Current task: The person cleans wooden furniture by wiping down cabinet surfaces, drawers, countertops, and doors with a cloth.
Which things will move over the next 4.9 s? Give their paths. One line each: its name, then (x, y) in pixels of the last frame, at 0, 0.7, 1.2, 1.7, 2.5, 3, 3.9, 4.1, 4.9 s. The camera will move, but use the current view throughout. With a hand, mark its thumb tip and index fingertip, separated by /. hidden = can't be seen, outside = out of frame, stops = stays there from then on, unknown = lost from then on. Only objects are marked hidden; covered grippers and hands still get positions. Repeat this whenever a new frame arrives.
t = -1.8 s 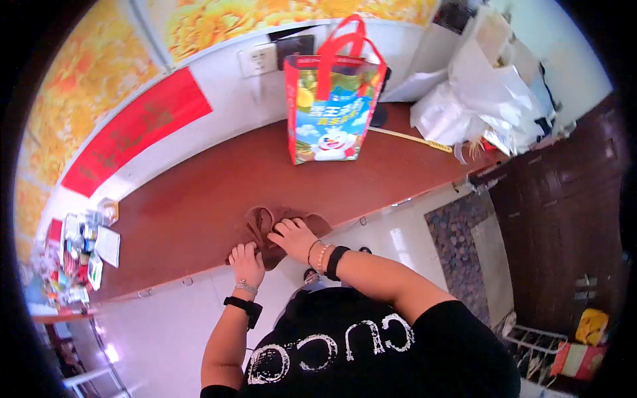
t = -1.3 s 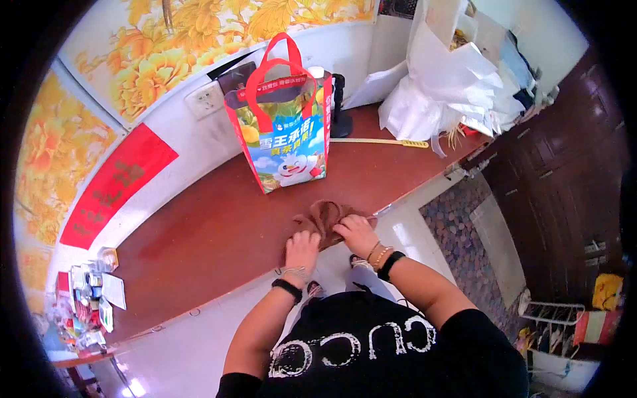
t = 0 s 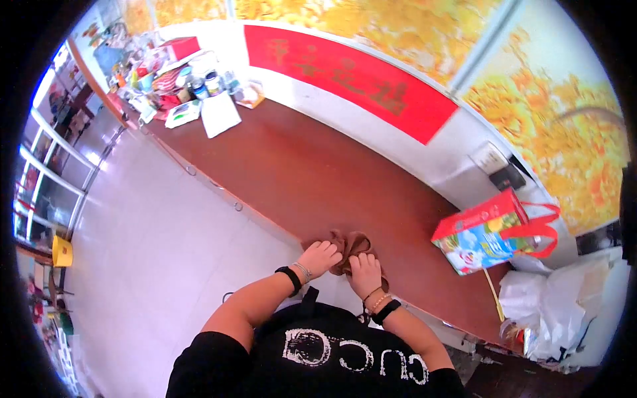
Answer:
brown cleaning cloth: (348, 251) (308, 225) (314, 244) (288, 244) (300, 241) (323, 290) (324, 360) (312, 373) (329, 360)
left hand: (332, 261)/(334, 258) (291, 236)/(294, 233) (295, 258)/(297, 253) (288, 257)/(285, 246) (300, 248)/(302, 244) (315, 287)/(315, 283) (240, 346)/(240, 345) (230, 346)/(232, 341) (253, 331)/(262, 324)
right hand: (349, 272)/(351, 261) (310, 247)/(311, 238) (322, 263)/(319, 258) (286, 260)/(283, 257) (296, 262)/(295, 252) (327, 300)/(325, 291) (313, 372)/(314, 372) (303, 384)/(301, 383) (325, 347)/(324, 349)

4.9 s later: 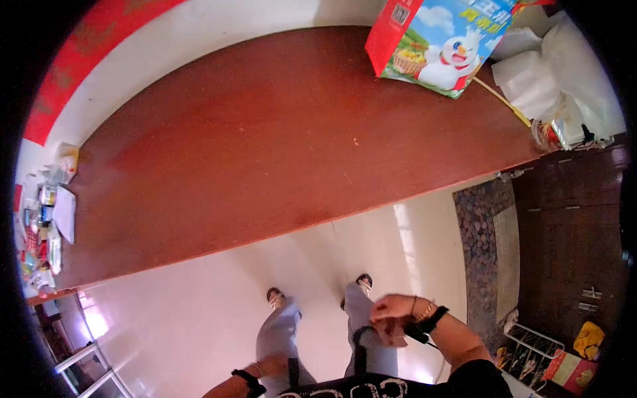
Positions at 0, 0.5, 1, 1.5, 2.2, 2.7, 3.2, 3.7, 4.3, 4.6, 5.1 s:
brown cleaning cloth: (391, 328) (325, 255) (318, 212) (318, 221) (273, 231) (292, 249) (234, 267) (244, 263) (188, 276) (171, 282) (214, 260)
left hand: (291, 364)/(293, 347) (315, 253)/(313, 238) (313, 226)/(317, 222) (318, 229)/(323, 222) (270, 235)/(259, 227) (295, 251)/(286, 239) (236, 273)/(227, 274) (242, 262)/(231, 261) (189, 278)/(178, 281) (173, 279)/(158, 286) (193, 263)/(195, 261)
right hand: (373, 320)/(375, 321) (327, 243)/(325, 240) (337, 222)/(335, 221) (324, 229)/(321, 223) (292, 242)/(288, 236) (296, 248)/(292, 246) (258, 281)/(244, 277) (258, 274)/(245, 270) (216, 294)/(200, 287) (240, 288)/(226, 281) (297, 273)/(288, 267)

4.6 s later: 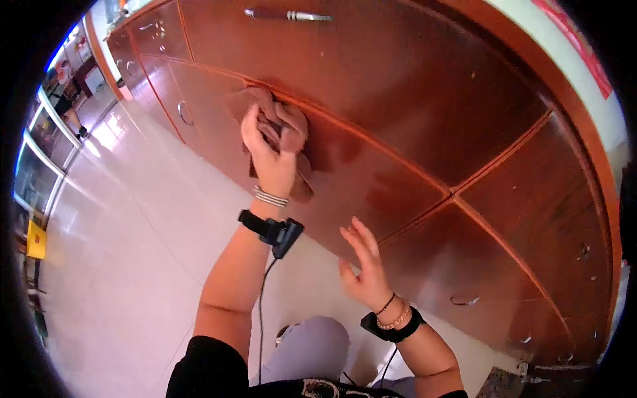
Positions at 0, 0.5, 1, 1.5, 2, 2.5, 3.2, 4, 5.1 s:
brown cleaning cloth: (279, 131) (292, 209) (273, 174) (319, 238) (357, 266) (394, 264) (454, 299) stops
left hand: (288, 133)/(258, 110) (271, 183)/(274, 183) (259, 147)/(261, 143) (297, 213)/(311, 211) (351, 243)/(358, 246) (384, 253)/(384, 242) (445, 300)/(442, 293) (442, 295)/(443, 286) (446, 301)/(454, 288)
right hand: (344, 262)/(343, 232) (388, 317)/(388, 301) (426, 329)/(429, 318) (417, 335)/(420, 324) (408, 330)/(415, 316) (416, 275)/(413, 268) (468, 307)/(469, 303) (457, 307)/(463, 295) (455, 304)/(467, 295)

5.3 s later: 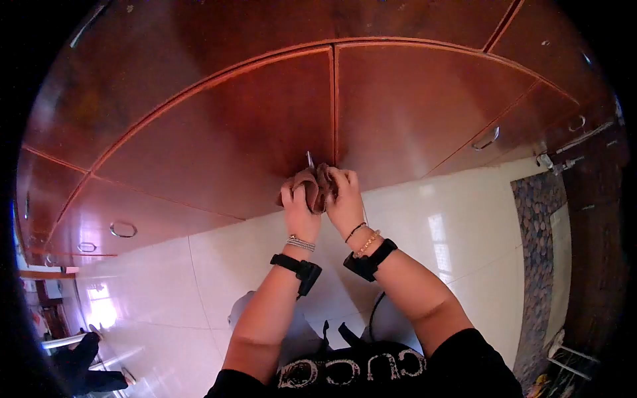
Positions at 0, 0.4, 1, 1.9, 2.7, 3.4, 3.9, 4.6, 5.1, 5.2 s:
brown cleaning cloth: (313, 188) (318, 196) (318, 192) (310, 199) (331, 207) (348, 183) (377, 154) (457, 124) (405, 168) (418, 161)
left hand: (317, 195)/(306, 179) (315, 196)/(304, 186) (318, 193)/(307, 184) (308, 207)/(297, 193) (319, 199)/(318, 197) (343, 180)/(341, 176) (378, 168)/(360, 146) (450, 142)/(437, 113) (422, 174)/(417, 159) (430, 172)/(427, 156)
right hand: (330, 190)/(328, 173) (330, 187)/(333, 183) (326, 186)/(331, 179) (325, 193)/(330, 186) (342, 196)/(349, 192) (357, 180)/(364, 172) (386, 168)/(401, 145) (456, 143)/(474, 123) (402, 169)/(402, 166) (417, 165)/(417, 161)

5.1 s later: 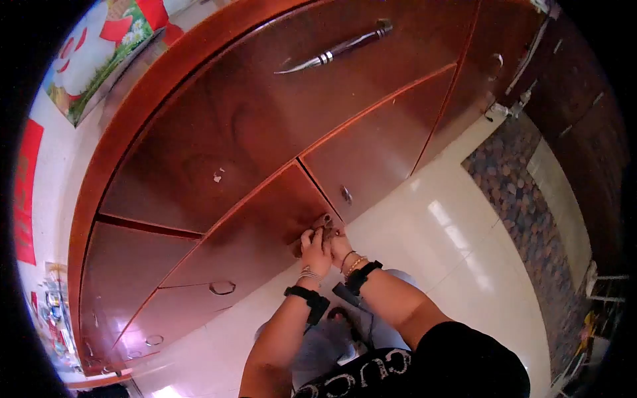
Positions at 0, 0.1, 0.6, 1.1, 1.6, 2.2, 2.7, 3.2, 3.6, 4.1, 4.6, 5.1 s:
brown cleaning cloth: (318, 235) (320, 230) (321, 181) (335, 229) (314, 204) (365, 202) (299, 170) (404, 150) (380, 162) (444, 82) (459, 85) (430, 102)
left hand: (326, 242)/(319, 229) (328, 241)/(322, 226) (322, 213)/(310, 186) (332, 252)/(331, 230) (326, 231)/(306, 212) (360, 221)/(362, 204) (311, 200)/(288, 190) (394, 176)/(396, 155) (375, 200)/(370, 182) (398, 182)/(386, 146) (384, 186)/(373, 152) (345, 219)/(334, 199)
right hand: (322, 232)/(324, 226) (324, 231)/(327, 222) (325, 185)/(342, 161) (335, 222)/(333, 218) (321, 233)/(326, 193) (360, 207)/(362, 200) (318, 198)/(317, 158) (403, 156)/(404, 141) (380, 170)/(390, 146) (451, 85)/(462, 65) (458, 79)/(465, 64) (421, 118)/(424, 91)

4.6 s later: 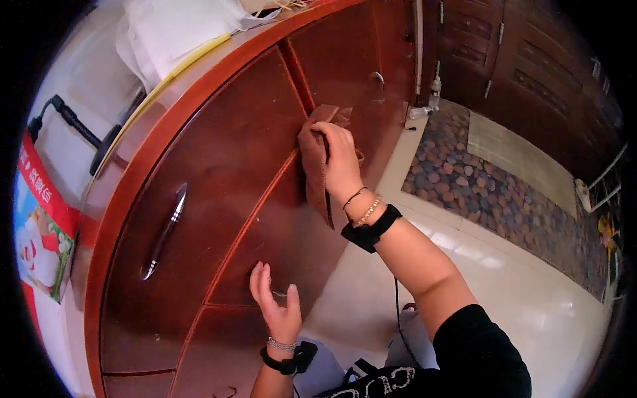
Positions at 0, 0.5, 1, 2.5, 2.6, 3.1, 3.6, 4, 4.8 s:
brown cleaning cloth: (320, 154) (295, 195) (325, 170) (323, 159) (299, 175) (240, 233) (285, 239) (295, 290) (287, 293)
red-brown wooden cabinet door with metal handle: (276, 242) (276, 242) (276, 242) (290, 260) (287, 262) (280, 259) (276, 244) stops
left hand: (292, 287)/(267, 266) (281, 320)/(263, 309) (297, 298)/(278, 285) (338, 325)/(316, 306) (336, 322)/(314, 305) (304, 310)/(291, 297) (298, 313)/(279, 302) (298, 307)/(295, 301) (275, 313)/(272, 303)
right hand: (317, 149)/(316, 129) (297, 212)/(282, 191) (335, 166)/(321, 140) (315, 155)/(298, 147) (301, 176)/(282, 171) (267, 247)/(245, 243) (289, 245)/(291, 231) (296, 300)/(293, 286) (290, 296)/(293, 282)

